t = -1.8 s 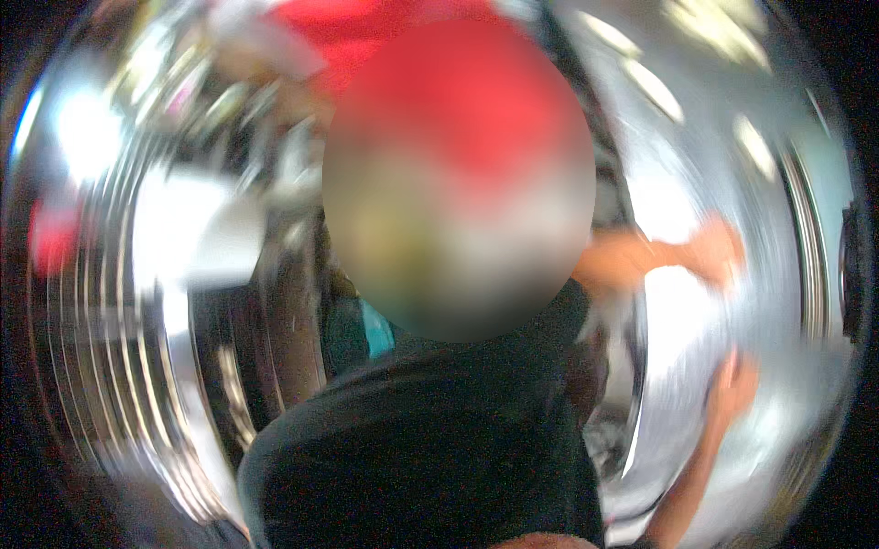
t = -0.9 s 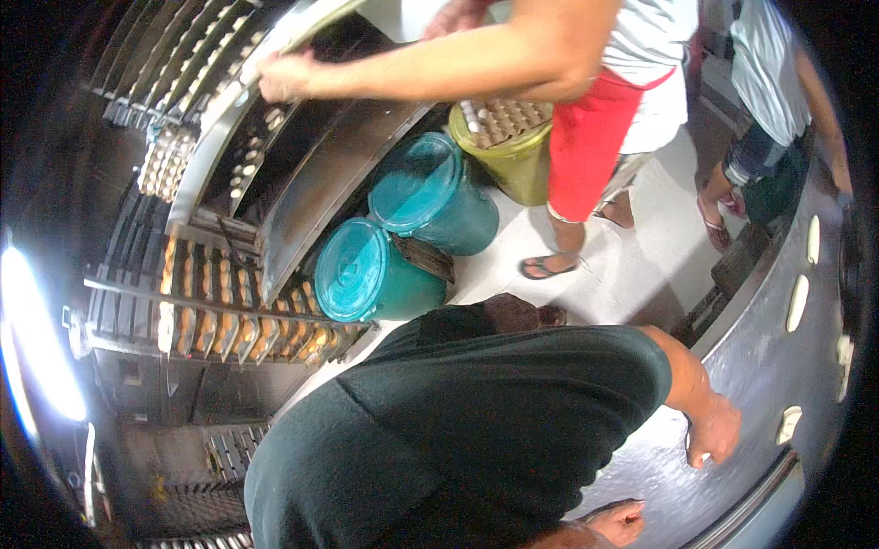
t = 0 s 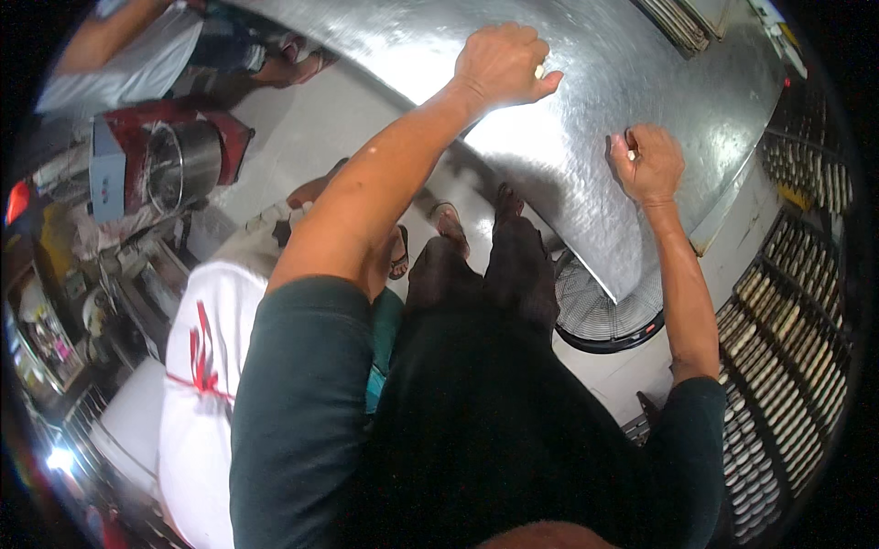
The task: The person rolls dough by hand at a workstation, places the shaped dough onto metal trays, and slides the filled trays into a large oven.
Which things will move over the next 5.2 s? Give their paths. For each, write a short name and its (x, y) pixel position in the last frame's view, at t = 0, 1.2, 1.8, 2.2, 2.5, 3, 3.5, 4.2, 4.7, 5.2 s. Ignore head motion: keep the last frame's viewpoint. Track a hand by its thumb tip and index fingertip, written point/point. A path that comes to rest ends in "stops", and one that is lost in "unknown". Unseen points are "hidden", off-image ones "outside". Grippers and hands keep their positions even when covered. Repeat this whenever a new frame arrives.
dough piece: (538, 70) hidden (530, 87) outside outside outside outside outside hidden hidden
dough piece: (630, 155) hidden (617, 150) outside outside outside outside outside hidden hidden
dough piece: hidden hidden hidden hidden outside outside outside (569, 55) hidden hidden
dough piece: outside outside outside outside outside outside (651, 192) (648, 167) (649, 208) (641, 207)
left hand: (553, 77)/(529, 54) (576, 50)/outside (518, 112)/(540, 62) unknown
right hand: (614, 131)/(630, 133) (609, 97)/(651, 69) (614, 166)/(621, 119) outside outside outside (632, 196)/(667, 169) (650, 179)/(660, 140) (651, 119)/(680, 108) (620, 131)/(649, 105)

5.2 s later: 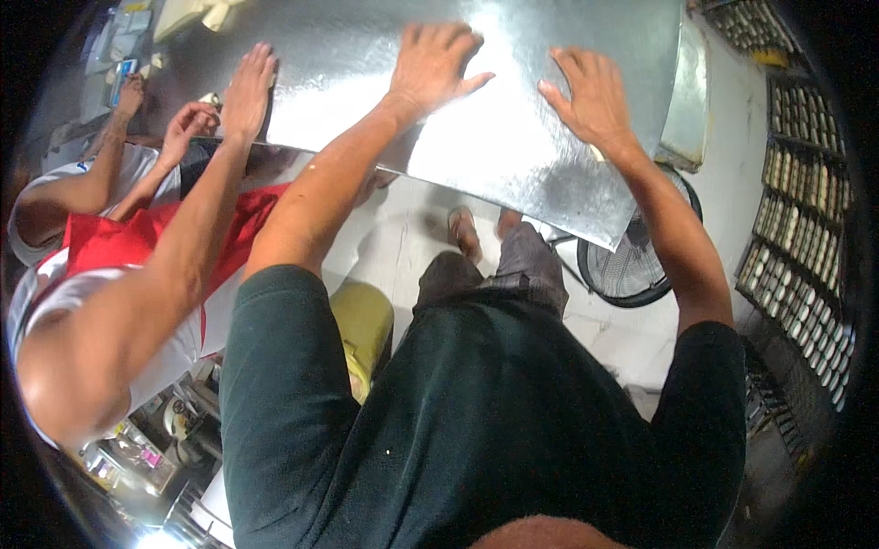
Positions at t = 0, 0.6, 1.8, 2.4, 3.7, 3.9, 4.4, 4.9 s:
dough piece: hidden hidden (447, 80) (443, 82) (459, 91) (460, 83) (460, 85) (468, 83)
dough piece: (597, 151) (602, 149) (585, 125) hidden (589, 135) (590, 122) (588, 119) (580, 124)
left hand: (492, 80)/(481, 37) (485, 63)/(475, 50) (464, 78)/(452, 65) (462, 86)/(444, 74) (481, 90)/(458, 78) (474, 82)/(459, 74) (478, 92)/(459, 81) (485, 88)/(462, 65)
right hand: (543, 90)/(559, 50) (562, 79)/(574, 56) (567, 104)/(588, 94) (572, 105)/(589, 108) (566, 117)/(587, 119) (567, 100)/(589, 105) (566, 123)/(587, 118) (558, 115)/(582, 94)

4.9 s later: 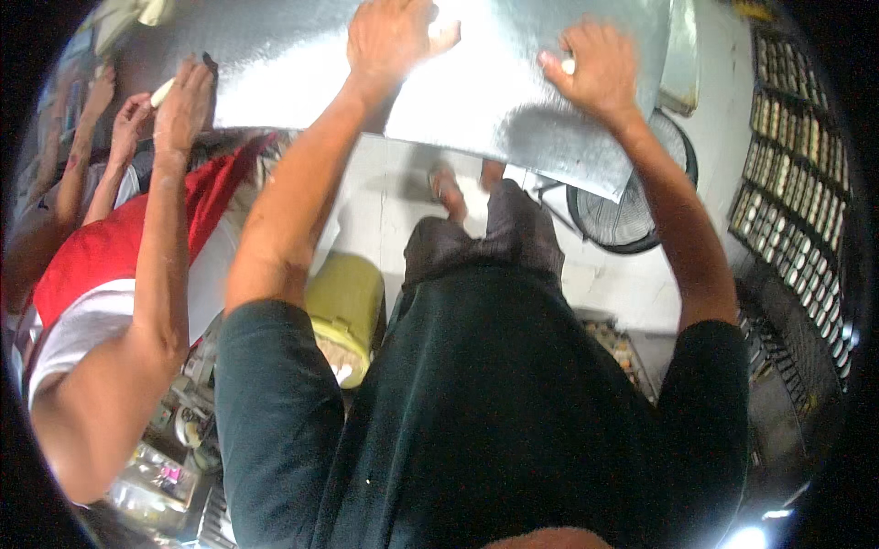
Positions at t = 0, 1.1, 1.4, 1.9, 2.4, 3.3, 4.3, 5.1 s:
dough piece: (437, 27) hidden hidden hidden hidden (399, 26) hidden hidden
dough piece: (569, 65) (623, 79) (618, 65) (595, 59) outside hidden hidden hidden
left hand: (456, 31)/(427, 10) (457, 29)/outside (494, 32)/outside (599, 77)/(593, 45) (455, 12)/outside outside outside outside
right hand: (543, 55)/(568, 33) (533, 72)/(547, 23) (537, 39)/outside (595, 88)/(615, 58) (526, 24)/outside unknown

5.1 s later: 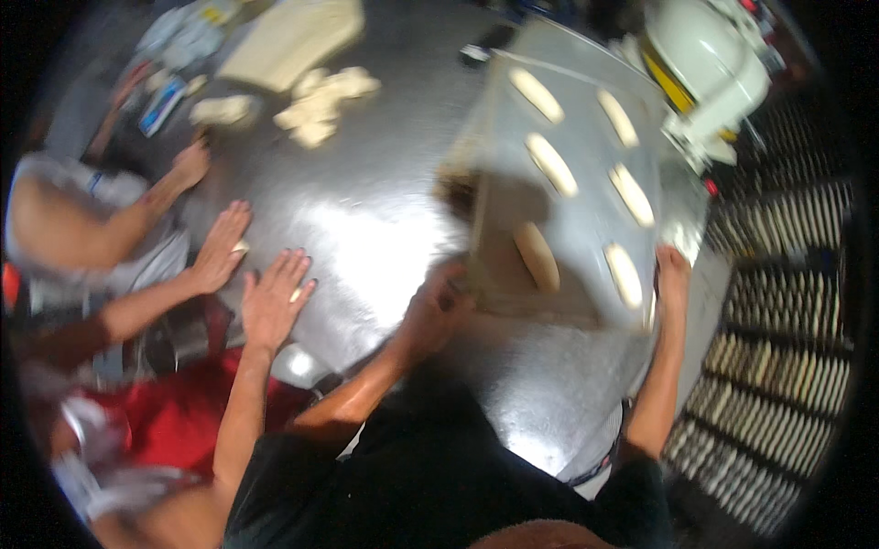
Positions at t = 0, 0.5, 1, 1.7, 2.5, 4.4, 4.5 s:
metal baking tray: (570, 192) (510, 342) (421, 453) outside outside outside outside
dough piece: (537, 255) (457, 430) (428, 516) outside outside hidden hidden
dough piece: (624, 274) (540, 431) (484, 504) outside outside hidden hidden
dough piece: (632, 195) (579, 327) (479, 425) outside outside hidden hidden
dough piece: (552, 163) (483, 341) (398, 470) outside outside hidden hidden
left hand: (470, 296)/(461, 271) (415, 396)/(410, 397) (392, 516)/(397, 514) outside outside outside/(474, 548) outside/(474, 546)
right hand: (658, 249)/(651, 250) (603, 364)/(590, 352) (522, 432)/(519, 413) outside outside outside outside

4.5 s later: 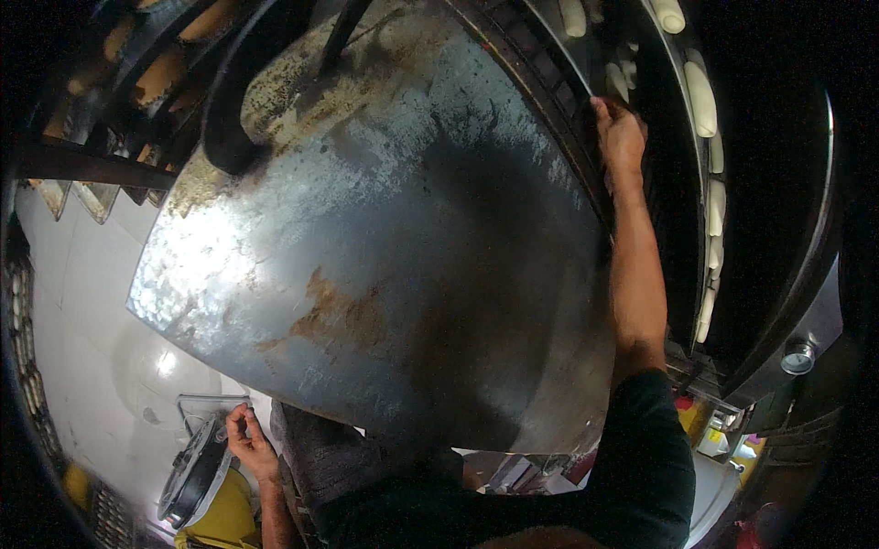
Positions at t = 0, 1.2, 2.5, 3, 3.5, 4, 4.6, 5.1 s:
left hand: (247, 413)/(247, 409) (279, 413)/(287, 389) outside outside outside outside outside outside
right hand: (594, 101)/(602, 102) (341, 499)/(343, 488) outside outside outside outside outside outside

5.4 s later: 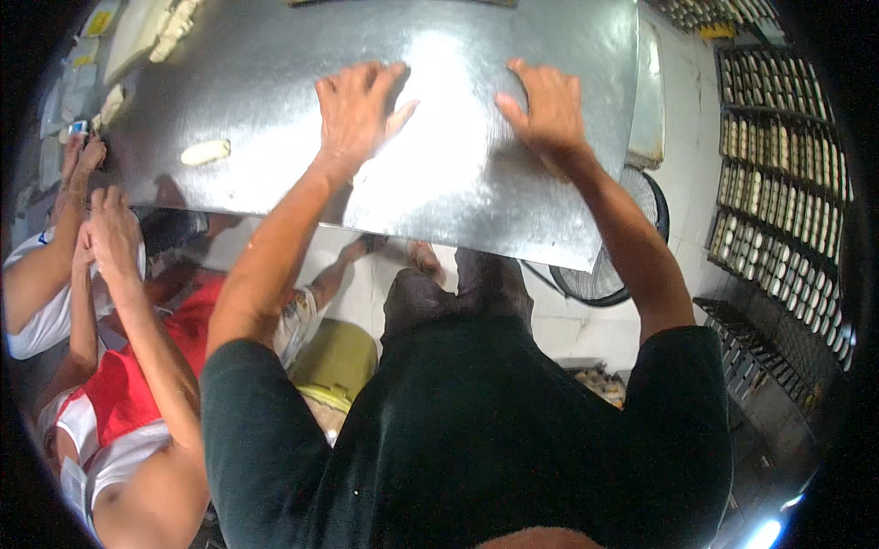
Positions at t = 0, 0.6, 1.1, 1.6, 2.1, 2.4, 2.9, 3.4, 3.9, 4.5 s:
dough piece: hidden hidden hidden (347, 176) (376, 136) (374, 120) (368, 124) (368, 122) (370, 132) (375, 162)
dough piece: (554, 165) hidden hidden hidden (534, 160) (533, 132) (532, 129) (536, 126) (535, 137) (527, 166)
left hand: (414, 114)/(392, 74) (413, 133)/(390, 83) (418, 148)/(388, 86) (393, 102)/(380, 78) (396, 143)/(374, 117) (394, 113)/(370, 101) (389, 128)/(373, 111) (387, 131)/(366, 120) (387, 131)/(370, 117) (395, 154)/(371, 118)
right hand: (490, 99)/(503, 60) (498, 124)/(512, 81) (505, 135)/(517, 95) (499, 102)/(513, 70) (505, 143)/(531, 129) (504, 122)/(530, 119) (508, 126)/(529, 116) (511, 117)/(537, 114) (513, 127)/(539, 125) (510, 164)/(531, 135)

